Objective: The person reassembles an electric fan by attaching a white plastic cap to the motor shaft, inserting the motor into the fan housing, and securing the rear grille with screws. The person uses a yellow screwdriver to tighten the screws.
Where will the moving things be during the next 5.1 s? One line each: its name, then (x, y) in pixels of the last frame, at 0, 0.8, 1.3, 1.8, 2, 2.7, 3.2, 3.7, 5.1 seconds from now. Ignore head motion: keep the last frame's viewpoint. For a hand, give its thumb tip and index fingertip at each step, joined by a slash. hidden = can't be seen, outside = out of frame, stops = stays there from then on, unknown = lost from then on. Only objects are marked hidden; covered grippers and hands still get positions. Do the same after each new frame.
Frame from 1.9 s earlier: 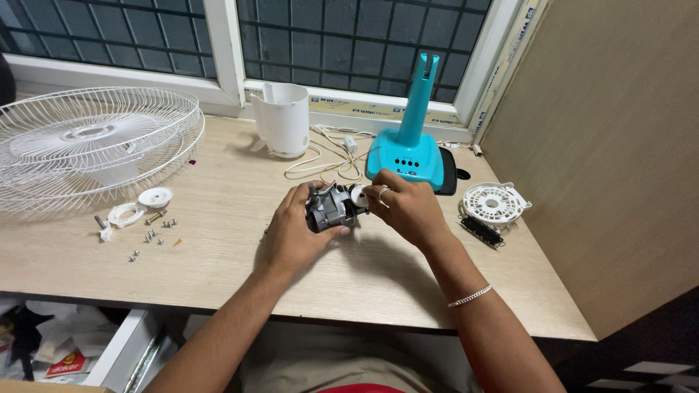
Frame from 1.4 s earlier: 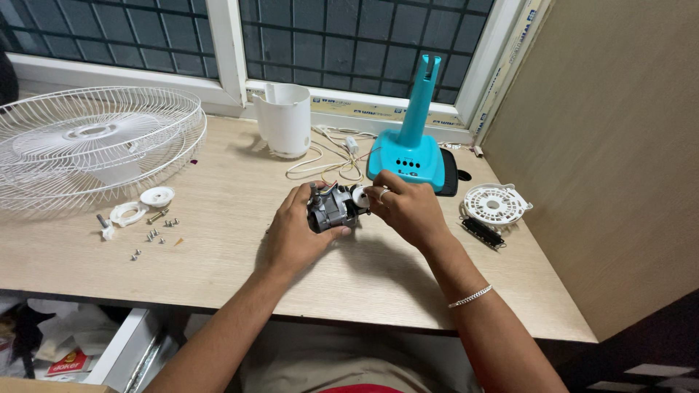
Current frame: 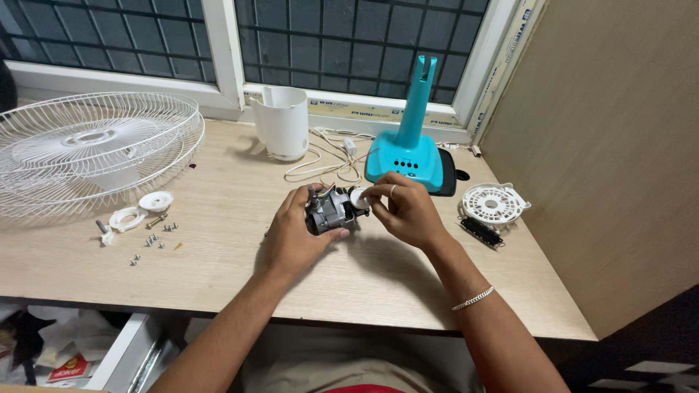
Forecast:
grey metal fan motor: (329, 211) (330, 211) (329, 211) (329, 210) (330, 211) (327, 211) (328, 210) (329, 211) (312, 201)
left hand: (350, 236)/(326, 189) (350, 237)/(325, 191) (350, 235)/(325, 189) (348, 235)/(323, 189) (349, 235)/(324, 189) (349, 236)/(321, 190) (349, 236)/(322, 191) (350, 236)/(321, 191) (380, 196)/(381, 174)
right hand: (372, 202)/(363, 196) (365, 209)/(359, 185) (363, 208)/(365, 189) (363, 213)/(363, 187) (360, 212)/(363, 190) (368, 197)/(367, 190) (366, 199)/(362, 193) (366, 197)/(363, 194) (416, 165)/(428, 151)

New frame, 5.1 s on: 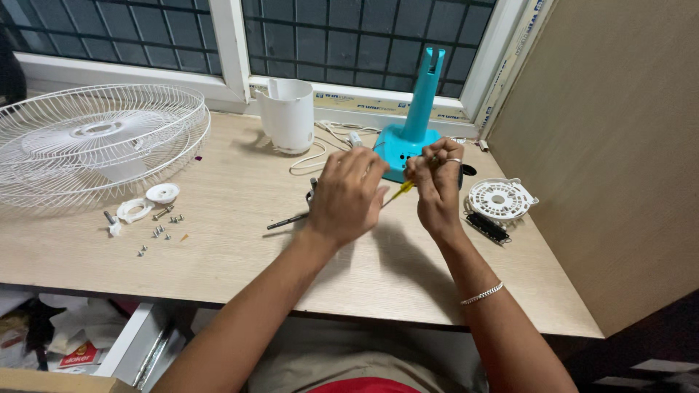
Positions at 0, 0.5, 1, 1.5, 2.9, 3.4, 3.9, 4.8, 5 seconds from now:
yellow screwdriver: (405, 188) (412, 175) (397, 168) (407, 161) (367, 169) stops
left hand: (382, 191)/(383, 169) (375, 209)/(370, 169) (379, 199)/(372, 195) (377, 202)/(363, 170) stops
right hand: (418, 160)/(431, 147) (423, 154)/(451, 128) (398, 173)/(424, 130) (397, 170)/(419, 141) (370, 171)/(357, 140) (369, 173)/(361, 143) (371, 170)/(358, 147) (366, 169)/(367, 140) (364, 175)/(364, 153)

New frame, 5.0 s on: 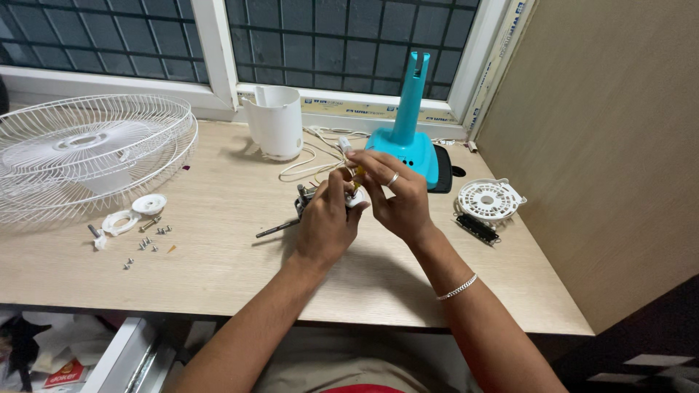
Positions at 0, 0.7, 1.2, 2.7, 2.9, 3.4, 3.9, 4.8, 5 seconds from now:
right hand: (353, 178)/(352, 156) (364, 169)/(357, 152) (360, 169)/(356, 152) (360, 169)/(352, 158) (360, 167)/(356, 154) (354, 174)/(356, 150) (358, 176)/(359, 147) (347, 175)/(363, 152) (349, 176)/(370, 152)

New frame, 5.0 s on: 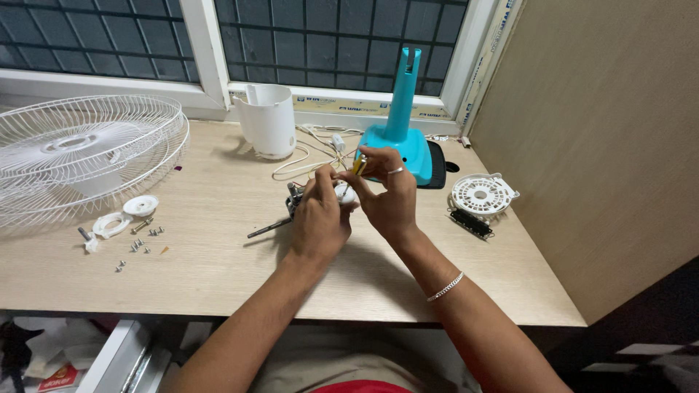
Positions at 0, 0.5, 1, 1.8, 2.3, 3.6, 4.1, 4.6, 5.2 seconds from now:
grey metal fan motor: (297, 198) (296, 198) (297, 198) (297, 197) (297, 197) (299, 198) (320, 208) stops
yellow screwdriver: (355, 170) (396, 158) (389, 162) (368, 171) (364, 174) (381, 170) (395, 165) (399, 162) (388, 177)
left hand: (353, 202)/(331, 170) (361, 203)/(339, 176) (359, 204)/(341, 180) (356, 204)/(337, 183) (355, 205)/(337, 183) (362, 203)/(340, 183) (318, 167)/(305, 170) (261, 164)/(270, 182) (291, 201)/(290, 222)
right hand: (341, 173)/(362, 149) (376, 151)/(390, 147) (377, 152)/(383, 147) (357, 171)/(350, 171) (353, 175)/(347, 174) (366, 166)/(363, 164) (376, 154)/(393, 174) (393, 147)/(386, 161) (369, 167)/(371, 177)

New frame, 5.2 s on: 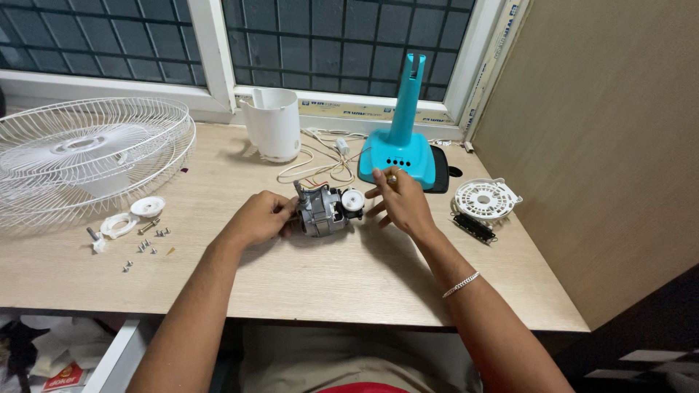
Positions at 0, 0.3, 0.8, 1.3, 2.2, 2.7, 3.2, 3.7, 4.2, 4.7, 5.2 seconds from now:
yellow screwdriver: (392, 180) (381, 190) (377, 192) (379, 189) (375, 191) (375, 192) (375, 191) (390, 172) (378, 191) (377, 189) (391, 176)
left hand: (296, 202)/(295, 223) (297, 203)/(288, 226) (296, 200)/(290, 221) (293, 194)/(292, 205) (283, 199)/(292, 200) (286, 201)/(291, 204) (285, 202)/(290, 203) (284, 178)/(280, 188) (293, 178)/(284, 195) (290, 174)/(280, 187) (288, 183)/(276, 180)
right hand: (374, 169)/(376, 179) (360, 186)/(362, 197) (359, 195)/(359, 195) (357, 191)/(360, 186) (354, 200)/(356, 189) (353, 205)/(357, 194) (354, 201)/(356, 192) (386, 172)/(380, 181) (381, 208)/(370, 205) (381, 205)/(368, 200) (385, 191)/(390, 148)

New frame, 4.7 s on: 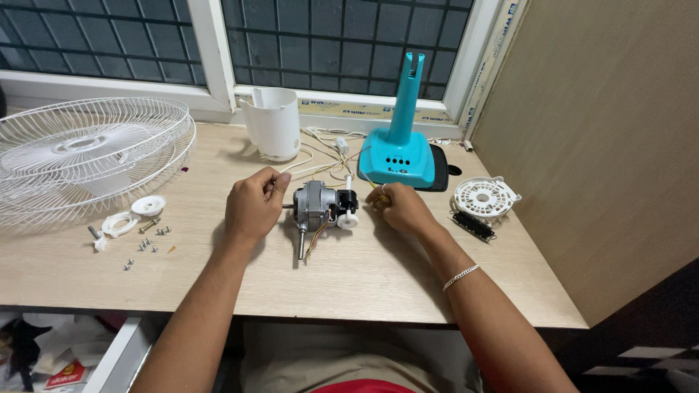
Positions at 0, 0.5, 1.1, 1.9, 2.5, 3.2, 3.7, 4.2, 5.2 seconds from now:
grey metal fan motor: (318, 203) (318, 203) (318, 203) (320, 201) (320, 203) (319, 203) (318, 204) (317, 208) (333, 204)
yellow screwdriver: (377, 189) (390, 176) (380, 181) (372, 189) (377, 199) (382, 203) (390, 206) (400, 211) (400, 211)
left hand: (290, 174)/(280, 187) (288, 183)/(277, 181) (321, 206)/(299, 194) (320, 203)/(302, 191) (321, 204)/(303, 195) (309, 186)/(293, 190) (297, 184)/(287, 199) (301, 186)/(294, 191) (301, 177)/(305, 192)
right hand: (380, 205)/(367, 199) (384, 191)/(389, 148) (369, 184)/(373, 161) (363, 193)/(363, 167) (364, 204)/(370, 197) (380, 210)/(392, 203) (338, 229)/(342, 175) (321, 253)/(322, 178) (329, 227)/(326, 169)

